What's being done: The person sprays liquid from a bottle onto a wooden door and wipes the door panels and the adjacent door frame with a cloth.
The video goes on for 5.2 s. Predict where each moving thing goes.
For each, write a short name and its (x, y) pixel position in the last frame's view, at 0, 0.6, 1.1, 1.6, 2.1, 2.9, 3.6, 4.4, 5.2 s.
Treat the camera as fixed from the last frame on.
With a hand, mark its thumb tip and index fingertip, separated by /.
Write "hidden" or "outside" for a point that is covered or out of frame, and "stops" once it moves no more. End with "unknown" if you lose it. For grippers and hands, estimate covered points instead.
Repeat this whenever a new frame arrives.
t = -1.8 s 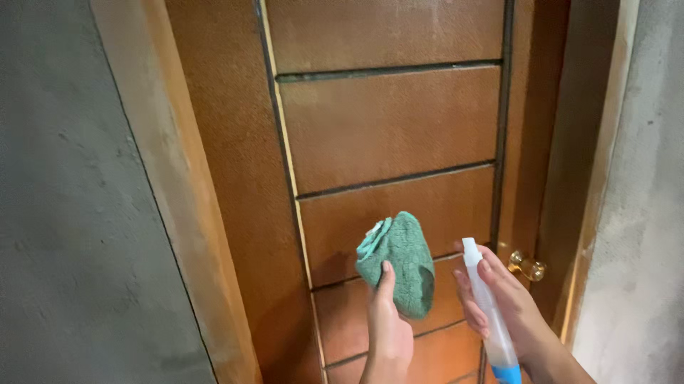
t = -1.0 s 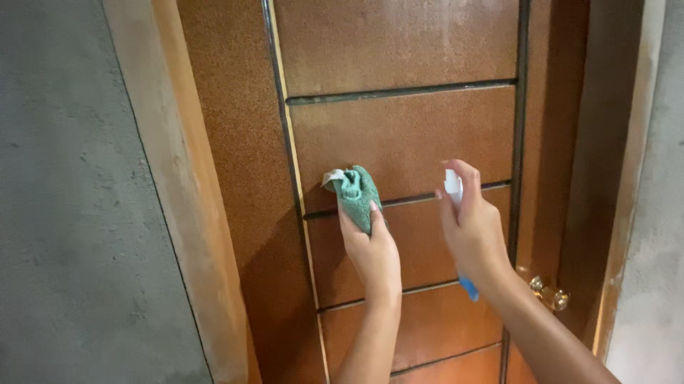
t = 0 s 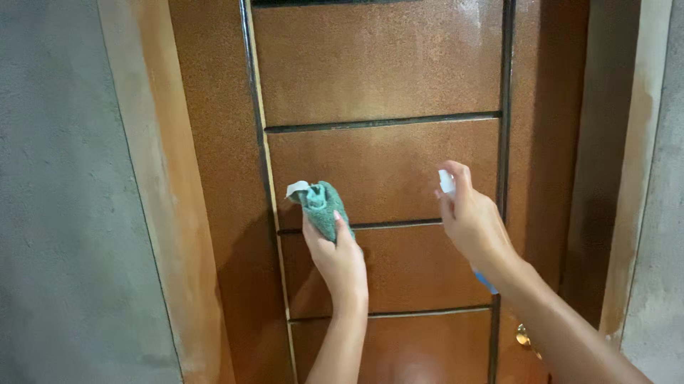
green cleaning cloth: (323, 209) (294, 173) (303, 195) (291, 127) (329, 215) (349, 210) (376, 199) (402, 212) (428, 212)
small spray bottle with blue base: (463, 226) (404, 214) (391, 217) (390, 209) (409, 216) (444, 182) (450, 184) (486, 183) (515, 185)
left hand: (335, 214)/(313, 201) (322, 183)/(281, 157) (330, 224)/(312, 182) (322, 157)/(303, 110) (335, 245)/(345, 205) (340, 235)/(371, 204) (378, 228)/(399, 189) (389, 235)/(423, 208) (410, 233)/(448, 216)
right hand: (439, 192)/(446, 163) (388, 191)/(386, 160) (370, 193)/(379, 170) (373, 189)/(379, 160) (389, 192)/(397, 163) (435, 153)/(434, 128) (443, 153)/(438, 130) (481, 150)/(480, 123) (515, 148)/(510, 124)

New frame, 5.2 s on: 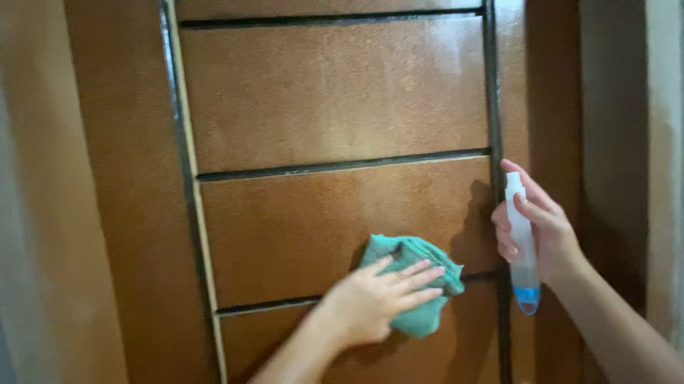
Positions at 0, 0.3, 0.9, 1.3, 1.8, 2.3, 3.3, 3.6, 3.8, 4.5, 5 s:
green cleaning cloth: (413, 282) (416, 196) (456, 257) (470, 192) (457, 252) (473, 231) (476, 197) (502, 160) (522, 168) (546, 148) (561, 302)
small spray bottle with blue base: (520, 242) (536, 259) (558, 289) (563, 288) (573, 290) (568, 285) (624, 236) (635, 225) outside outside outside
left hand: (390, 311)/(439, 289) (403, 227)/(449, 194) (435, 278)/(478, 257) (477, 225)/(505, 176) (436, 272)/(480, 251) (468, 254)/(502, 215) (505, 222)/(494, 173) (521, 189)/(532, 133) (542, 209)/(562, 155) (562, 182)/(582, 136) (560, 328)/(599, 291)
right hand: (517, 196)/(504, 165) (529, 222)/(536, 184) (536, 249)/(533, 215) (544, 247)/(540, 212) (548, 249)/(539, 214) (545, 244)/(555, 206) (593, 197)/(605, 166) (607, 209)/(607, 171) (627, 206)/(617, 165) outside/(671, 156) outside/(670, 157)

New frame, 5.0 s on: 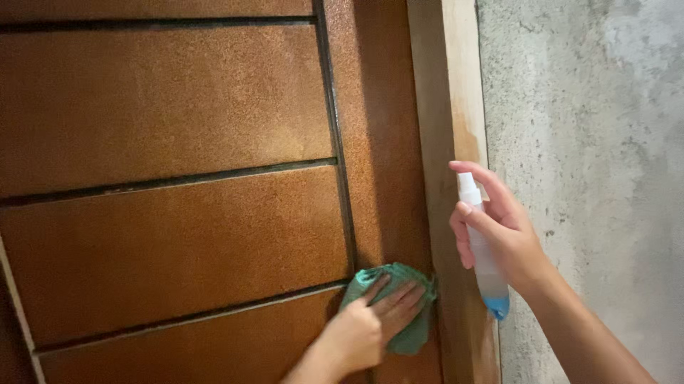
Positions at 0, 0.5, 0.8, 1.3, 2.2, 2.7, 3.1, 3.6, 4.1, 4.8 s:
green cleaning cloth: (390, 306) (359, 197) (380, 296) (367, 269) (380, 354) (386, 325) (400, 383) (382, 319) outside (332, 326)
small spray bottle with blue base: (482, 246) (478, 247) (467, 289) (483, 350) (479, 376) (482, 380) (486, 380) (486, 380) (484, 383) (446, 374)
left hand: (389, 332)/(420, 294) (365, 224)/(388, 192) (383, 327)/(403, 296) (370, 291)/(395, 259) (383, 378)/(404, 348) (394, 347)/(407, 322) outside (398, 344)/(407, 321) outside (346, 346)/(349, 306)
right hand: (459, 207)/(452, 166) (458, 211)/(451, 166) (428, 255)/(420, 216) (464, 347)/(469, 300) (454, 367)/(475, 319) (460, 368)/(472, 327) (462, 368)/(475, 330) (462, 366)/(474, 330) (462, 370)/(473, 332) (428, 369)/(437, 334)

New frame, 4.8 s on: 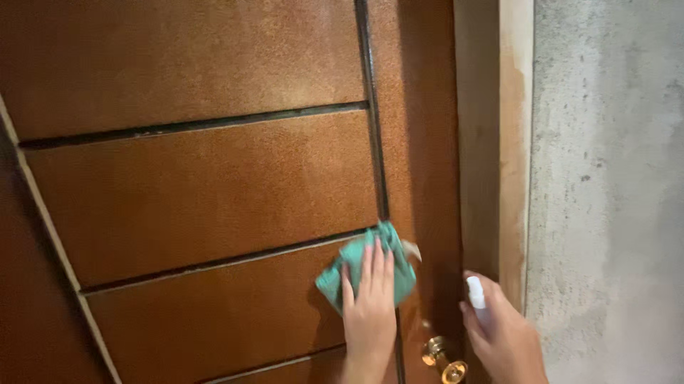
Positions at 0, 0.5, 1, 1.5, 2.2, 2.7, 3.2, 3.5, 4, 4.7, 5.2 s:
green cleaning cloth: (368, 269) (362, 317) (356, 336) (310, 267) (277, 341) (273, 331) (253, 306) (258, 291) (215, 315) (269, 271) (338, 254)
small spray bottle with blue base: (482, 309) (429, 272) (433, 279) (433, 284) (387, 287) (386, 289) (385, 294) (384, 296) (384, 294) (390, 299) (421, 306)
left hand: (382, 287)/(384, 250) (378, 333)/(384, 303) (379, 343)/(380, 318) (320, 286)/(336, 251) (278, 353)/(301, 327) (276, 348)/(297, 317) (259, 326)/(277, 300) (271, 305)/(284, 277) (215, 330)/(237, 305) (287, 292)/(290, 253) (360, 265)/(360, 237)
right hand: (464, 306)/(473, 274) (407, 267)/(420, 256) (410, 271)/(421, 261) (409, 272)/(417, 263) (367, 280)/(377, 270) (364, 279)/(374, 272) (363, 282)/(371, 274) (362, 282)/(370, 273) (362, 281)/(373, 273) (374, 288)/(378, 270) (400, 283)/(410, 281)

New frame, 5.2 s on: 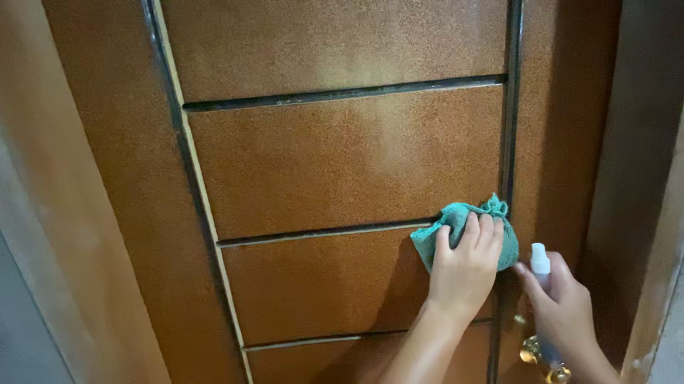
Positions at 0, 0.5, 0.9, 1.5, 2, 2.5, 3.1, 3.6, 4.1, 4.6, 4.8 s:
green cleaning cloth: (466, 235) (371, 245) (227, 261) (206, 263) (164, 275) (176, 267) (245, 261) (299, 255) (393, 247) (470, 238) (442, 240)
small spray bottle with blue base: (545, 299) (491, 301) (417, 303) (335, 297) (263, 269) (284, 265) (373, 297) (429, 291) (519, 280) (540, 290) (519, 286)
left hand: (492, 248)/(494, 219) (389, 259)/(397, 233) (239, 272)/(250, 245) (216, 280)/(211, 249) (172, 280)/(152, 257) (188, 283)/(161, 257) (271, 274)/(244, 243) (322, 275)/(307, 239) (421, 275)/(411, 228) (490, 249)/(490, 219) (461, 252)/(462, 224)
right hand: (520, 272)/(530, 272) (470, 268)/(487, 265) (404, 277)/(411, 265) (315, 267)/(320, 227) (260, 273)/(251, 231) (282, 267)/(279, 225) (360, 265)/(365, 227) (411, 257)/(425, 219) (501, 245)/(528, 211) (524, 265)/(549, 225) (506, 265)/(530, 232)

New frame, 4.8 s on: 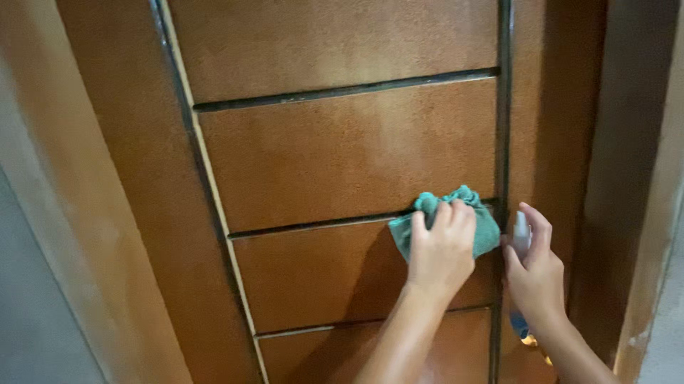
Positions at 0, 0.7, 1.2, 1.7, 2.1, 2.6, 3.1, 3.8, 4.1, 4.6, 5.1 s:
green cleaning cloth: (445, 224) (259, 244) (242, 256) (261, 308) (235, 263) (229, 320) (182, 325) (208, 290) (228, 288) (311, 276) (277, 279)
small spray bottle with blue base: (519, 267) (446, 273) (446, 276) (432, 271) (432, 272) (312, 301) (263, 282) (335, 283) (367, 284) (451, 228) (435, 221)
left hand: (463, 235)/(463, 209) (277, 265)/(270, 231) (267, 281)/(251, 239) (294, 334)/(260, 287) (275, 274)/(228, 235) (245, 339)/(221, 307) (190, 321)/(160, 315) (230, 289)/(206, 272) (255, 285)/(214, 271) (345, 305)/(323, 256) (268, 294)/(304, 268)
right hand: (506, 247)/(529, 215) (432, 244)/(455, 213) (433, 246)/(455, 216) (418, 245)/(440, 214) (415, 246)/(432, 215) (286, 280)/(292, 232) (265, 289)/(256, 252) (336, 292)/(331, 254) (365, 290)/(364, 252) (434, 203)/(451, 168) (414, 199)/(429, 161)

